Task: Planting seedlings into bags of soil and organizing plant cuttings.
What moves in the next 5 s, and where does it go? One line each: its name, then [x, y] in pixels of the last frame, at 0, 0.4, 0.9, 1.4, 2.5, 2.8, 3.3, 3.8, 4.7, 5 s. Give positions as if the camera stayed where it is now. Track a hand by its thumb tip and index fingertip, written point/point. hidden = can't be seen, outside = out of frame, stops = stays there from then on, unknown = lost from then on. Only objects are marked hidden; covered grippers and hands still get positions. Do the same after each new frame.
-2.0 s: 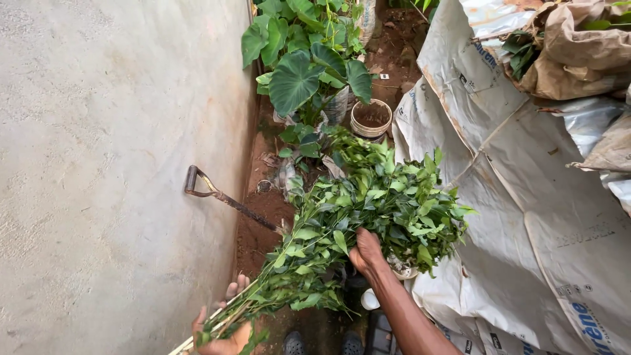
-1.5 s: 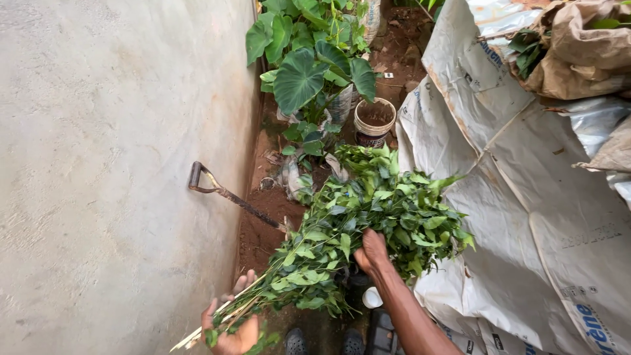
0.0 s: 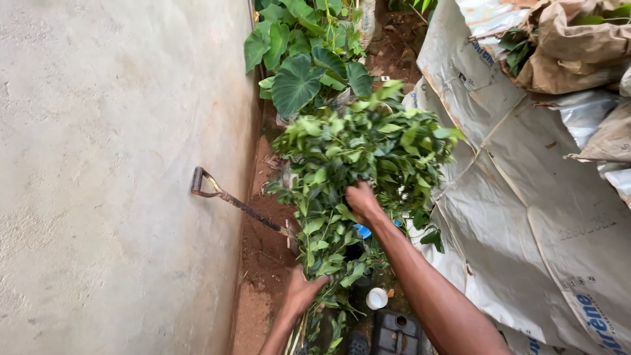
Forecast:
bunch of leafy branches: [340, 187] [321, 182] [289, 163] [280, 149] [274, 160] [279, 164] [281, 162] [278, 162] [283, 168] [277, 172]
single leafy branch: hidden hidden hidden hidden hidden hidden hidden hidden [390, 133] [363, 145]
left hand: [331, 279]/[299, 266] [313, 276]/[304, 269] [297, 272]/[300, 273] [295, 271]/[289, 270] [299, 242]/[274, 246] [293, 246]/[281, 246] [293, 241]/[274, 244] [293, 237]/[285, 245] [283, 244]/[292, 246] [290, 242]/[273, 238]
right hand: [348, 193]/[342, 185] [328, 195]/[329, 183] [367, 215]/[359, 206] [374, 259]/[365, 256] [305, 248]/[304, 239] [294, 241]/[295, 243] [299, 239]/[298, 227] [303, 236]/[298, 229] [300, 230]/[297, 222] [303, 243]/[311, 228]

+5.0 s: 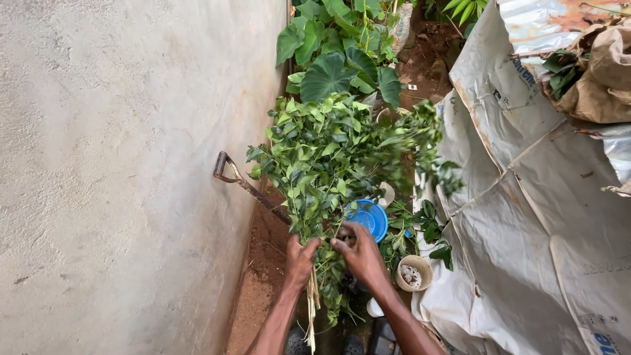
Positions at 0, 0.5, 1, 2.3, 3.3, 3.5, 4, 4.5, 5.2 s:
bunch of leafy branches: [315, 168] [310, 166] [308, 167] [294, 181] [288, 196] [285, 203] [288, 204] [308, 193] [271, 198]
single leafy branch: [409, 153] [383, 181] [384, 171] [368, 188] [402, 191] [405, 192] [380, 194] [365, 184] [356, 177]
left hand: [317, 239]/[297, 233] [327, 233]/[296, 230] [312, 235]/[300, 231] [286, 251]/[277, 235] [247, 265]/[234, 238] [241, 269]/[226, 241] [255, 269]/[251, 244] [297, 272]/[271, 245] [256, 274]/[252, 258]
right hand: [334, 241]/[342, 227] [324, 275]/[322, 270] [325, 259]/[328, 273] [362, 249]/[356, 247] [483, 218]/[475, 215] [510, 210]/[502, 208] [457, 218]/[448, 208] [366, 221]/[363, 216] [411, 203]/[405, 202]

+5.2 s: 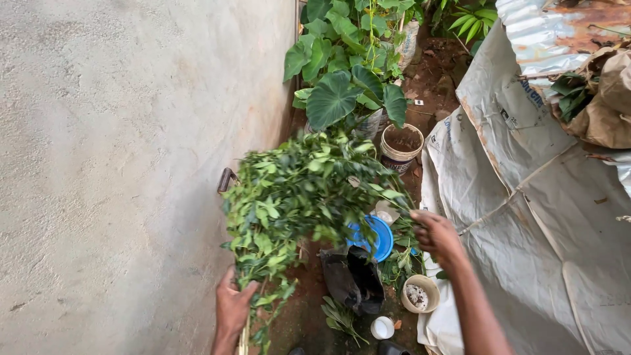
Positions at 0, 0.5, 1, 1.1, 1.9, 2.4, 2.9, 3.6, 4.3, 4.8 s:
bunch of leafy branches: [274, 207] [247, 196] [272, 195] [276, 195] [282, 206] [295, 204] [302, 202] [307, 218] [321, 221] [324, 218]
single leafy branch: [360, 187] [405, 162] [386, 179] [373, 185] [388, 203] [404, 207] [405, 209] [397, 227] [373, 217] [370, 214]
left hand: [256, 283]/[253, 267] [240, 265]/[225, 246] [265, 257]/[260, 245] [270, 255]/[263, 241] [274, 264]/[268, 252] [284, 263]/[279, 247] [292, 258]/[287, 245] [296, 267]/[290, 251] [304, 259]/[306, 249] [316, 257]/[312, 245]
right hand: [415, 216]/[409, 214] [470, 242]/[475, 251] [416, 262]/[406, 254] [403, 265]/[396, 260] [417, 268]/[411, 264] [428, 276]/[420, 271] [432, 273]/[426, 268] [405, 273]/[404, 270] [386, 255]/[387, 255] [387, 234]/[385, 233]

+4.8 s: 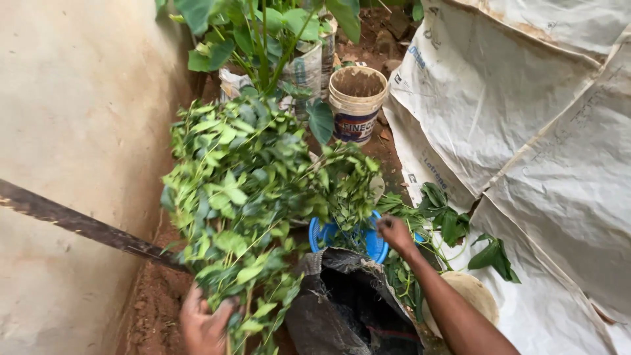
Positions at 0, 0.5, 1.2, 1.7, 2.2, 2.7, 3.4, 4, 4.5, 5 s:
bunch of leafy branches: [237, 207] [303, 134] [397, 165] [477, 138] [468, 132] [491, 19] outside outside [492, 67] [396, 116]
dark gray woven sack: [350, 306] [350, 306] [350, 306] [345, 323] [349, 317] [321, 281] [160, 192] outside hidden outside
left hand: [230, 300]/[218, 273] [285, 250]/[275, 218] [347, 280]/[337, 245] [337, 314]/[305, 325] [298, 294]/[291, 310] [265, 225]/[270, 242] outside unknown
right hand: [380, 225]/[375, 224] [311, 223]/[299, 223] [347, 217]/[345, 222] [402, 202]/[402, 198] [397, 202]/[406, 224] [383, 149]/[399, 166] outside unknown

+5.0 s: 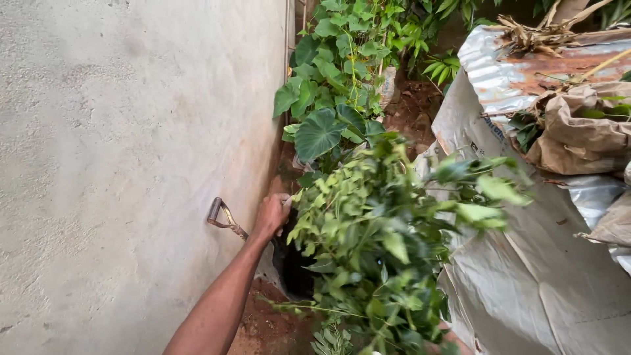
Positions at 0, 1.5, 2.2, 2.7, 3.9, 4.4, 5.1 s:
bunch of leafy branches: [380, 237] [345, 224] [334, 228] [338, 221] [335, 221] [335, 201] [354, 246]
dark gray woven sack: [288, 264] [275, 166] [261, 190] [265, 181] [283, 164] [288, 153] [344, 190]
left hand: [290, 200]/[289, 207] [295, 225]/[304, 214] [293, 238]/[299, 221] [311, 239]/[321, 228] [302, 240]/[314, 242] [333, 207]/[337, 192] [332, 248]/[335, 236]
right hand: [438, 328]/[427, 317] [367, 283]/[364, 279] [332, 287]/[327, 269] [330, 258]/[324, 257] [337, 225]/[337, 238] [332, 256]/[326, 250] [352, 210]/[352, 213]

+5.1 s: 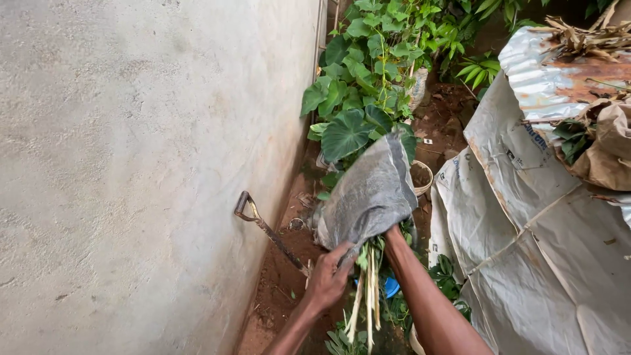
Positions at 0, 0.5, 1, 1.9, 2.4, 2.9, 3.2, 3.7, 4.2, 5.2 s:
bunch of leafy branches: [370, 251] [373, 292] [375, 271] [358, 296] [335, 295] [322, 280] [319, 269] [328, 265] [332, 263] [357, 261]
dark gray woven sack: [370, 195] [378, 247] [334, 286] [321, 312] [298, 312] [295, 309] [316, 313] [344, 313] [367, 313] [401, 334]
left hand: [354, 256]/[356, 243] [363, 247]/[367, 248] [354, 204]/[357, 213] [344, 244]/[347, 243] [305, 223]/[310, 227] [267, 215]/[275, 220] [255, 218]/[261, 223] [246, 241]/[254, 241] [263, 256]/[257, 248] [396, 312]/[357, 281]
right hand: [371, 214]/[370, 217] [361, 229]/[366, 235] [364, 256]/[360, 260] [364, 282]/[361, 270] [342, 293]/[342, 294] [371, 314]/[355, 290] [370, 296]/[365, 288] [397, 288]/[383, 273] [407, 276]/[397, 263] [412, 295]/[408, 285]

